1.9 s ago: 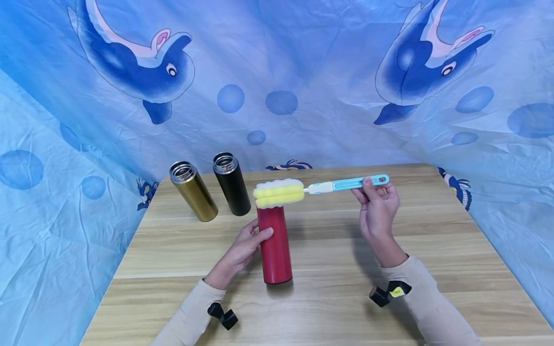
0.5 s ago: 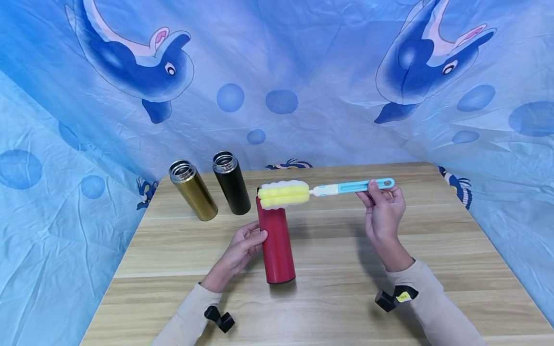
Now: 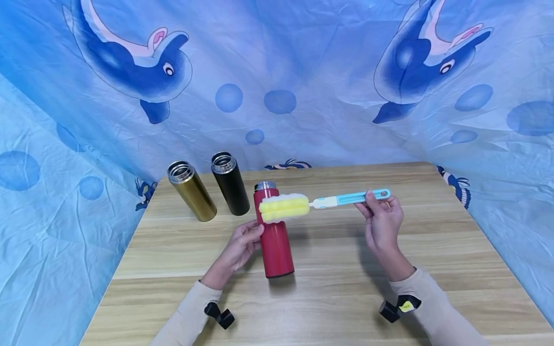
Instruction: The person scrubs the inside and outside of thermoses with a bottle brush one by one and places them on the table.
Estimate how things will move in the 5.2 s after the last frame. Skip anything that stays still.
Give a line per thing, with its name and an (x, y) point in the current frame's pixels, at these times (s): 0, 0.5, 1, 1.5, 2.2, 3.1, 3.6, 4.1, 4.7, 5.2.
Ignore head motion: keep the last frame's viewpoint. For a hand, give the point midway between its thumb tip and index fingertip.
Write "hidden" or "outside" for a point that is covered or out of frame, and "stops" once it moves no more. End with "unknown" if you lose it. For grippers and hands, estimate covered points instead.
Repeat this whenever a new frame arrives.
yellow sponge bottle brush with blue handle: (325, 202) (325, 214) (323, 232) (327, 231) (330, 222) (333, 217) (331, 200) (327, 188) (327, 195) (330, 206)
right hand: (369, 193) (369, 204) (367, 213) (371, 211) (373, 204) (376, 201) (375, 189) (373, 182) (372, 187) (375, 197)

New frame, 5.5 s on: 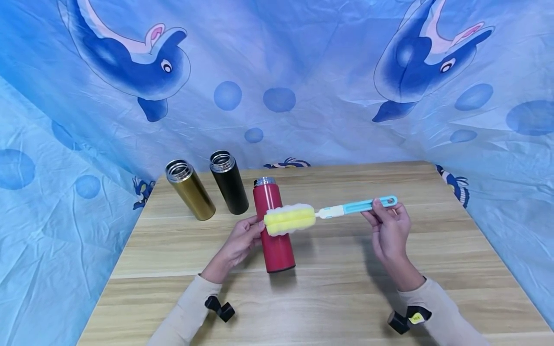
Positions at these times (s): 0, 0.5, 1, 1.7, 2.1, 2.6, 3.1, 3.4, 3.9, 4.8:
red thermos: (274, 225) (271, 218) (270, 212) (271, 210) (273, 209) (272, 207) (265, 215) (246, 220) (201, 225) (149, 197)
yellow sponge bottle brush with blue handle: (332, 211) (330, 227) (335, 242) (340, 241) (343, 242) (354, 241) (365, 221) (370, 215) (376, 206) (382, 201)
left hand: (263, 222) (261, 215) (259, 208) (260, 205) (262, 204) (262, 204) (254, 213) (235, 219) (189, 226) (141, 203)
right hand: (376, 200) (375, 210) (382, 221) (388, 226) (391, 227) (406, 226) (418, 207) (419, 198) (421, 184) (426, 179)

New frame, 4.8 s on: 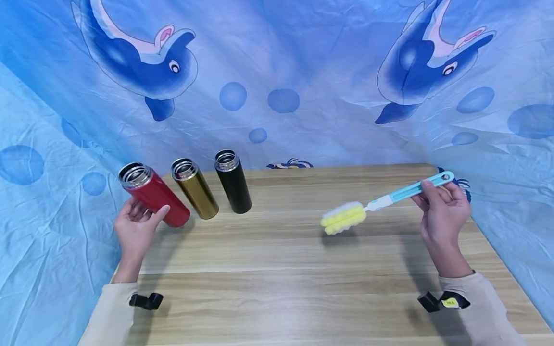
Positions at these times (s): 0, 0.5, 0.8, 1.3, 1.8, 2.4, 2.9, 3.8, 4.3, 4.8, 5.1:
gold thermos: (196, 188) (196, 188) (196, 188) (196, 188) (196, 188) (196, 188) (196, 188) (195, 188) (194, 199) (207, 207) (219, 210)
yellow sponge bottle brush with blue handle: (384, 201) (388, 196) (391, 198) (393, 199) (394, 199) (390, 200) (390, 202) (389, 203) (389, 198) (386, 188) (383, 184)
left hand: (147, 200) (148, 191) (148, 191) (150, 192) (150, 192) (137, 196) (173, 197) (189, 189) (186, 198) (201, 210) (213, 217)
right hand: (428, 180) (433, 179) (435, 181) (438, 183) (439, 184) (435, 184) (435, 187) (435, 188) (435, 182) (431, 168) (430, 162)

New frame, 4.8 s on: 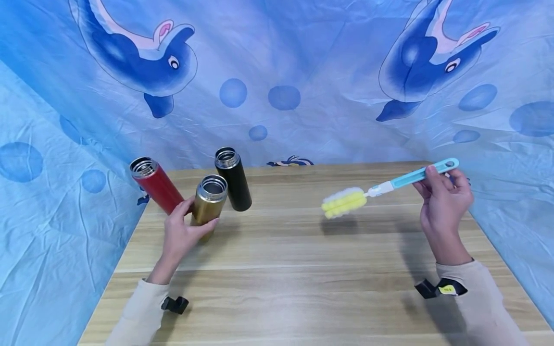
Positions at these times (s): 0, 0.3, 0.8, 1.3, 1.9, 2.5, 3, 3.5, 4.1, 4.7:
gold thermos: (208, 206) (220, 208) (243, 216) (256, 220) (258, 224) (261, 223) (262, 224) (262, 222) stops
yellow sponge bottle brush with blue handle: (387, 186) (384, 182) (373, 180) (358, 183) (348, 187) (343, 191) (336, 195) (332, 197) (323, 201) (317, 204)
left hand: (201, 208) (213, 215) (234, 223) (246, 227) (251, 229) (254, 230) stops
right hand: (433, 167) (432, 161) (429, 158) (413, 160) (398, 164) (390, 169) (384, 173) (379, 178) (367, 183) (360, 187)

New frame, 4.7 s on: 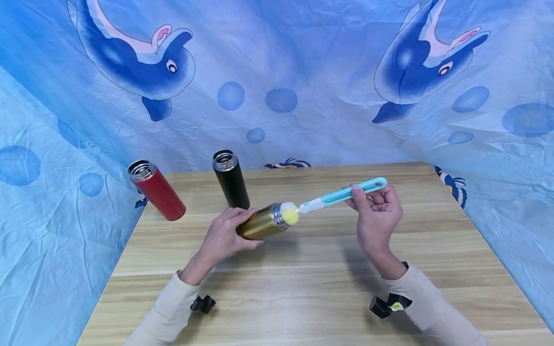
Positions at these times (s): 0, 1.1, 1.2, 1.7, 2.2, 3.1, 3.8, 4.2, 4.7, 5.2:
yellow sponge bottle brush with blue handle: (314, 205) (303, 213) (302, 213) (303, 213) (294, 218) (286, 219) (286, 219) (291, 217) (300, 213) (290, 216)
right hand: (356, 188) (343, 199) (342, 199) (342, 200) (333, 206) (321, 207) (320, 207) (328, 205) (338, 198) (327, 202)

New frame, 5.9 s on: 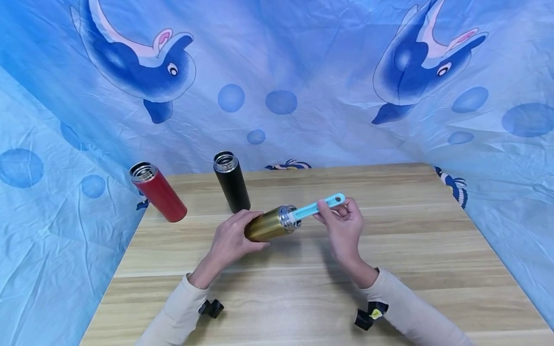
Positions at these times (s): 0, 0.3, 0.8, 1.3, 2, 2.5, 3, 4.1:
gold thermos: (272, 224) (271, 225) (269, 225) (269, 226) (266, 226) (263, 225) (261, 224) (257, 224)
yellow sponge bottle brush with blue handle: (287, 218) (284, 218) (286, 218) (291, 216) (298, 212) (303, 209) (307, 209) (310, 211)
left hand: (260, 231) (260, 232) (258, 233) (258, 235) (254, 234) (251, 232) (249, 232) (245, 230)
right hand: (321, 204) (316, 202) (317, 199) (327, 194) (338, 190) (344, 189) (351, 190) (356, 195)

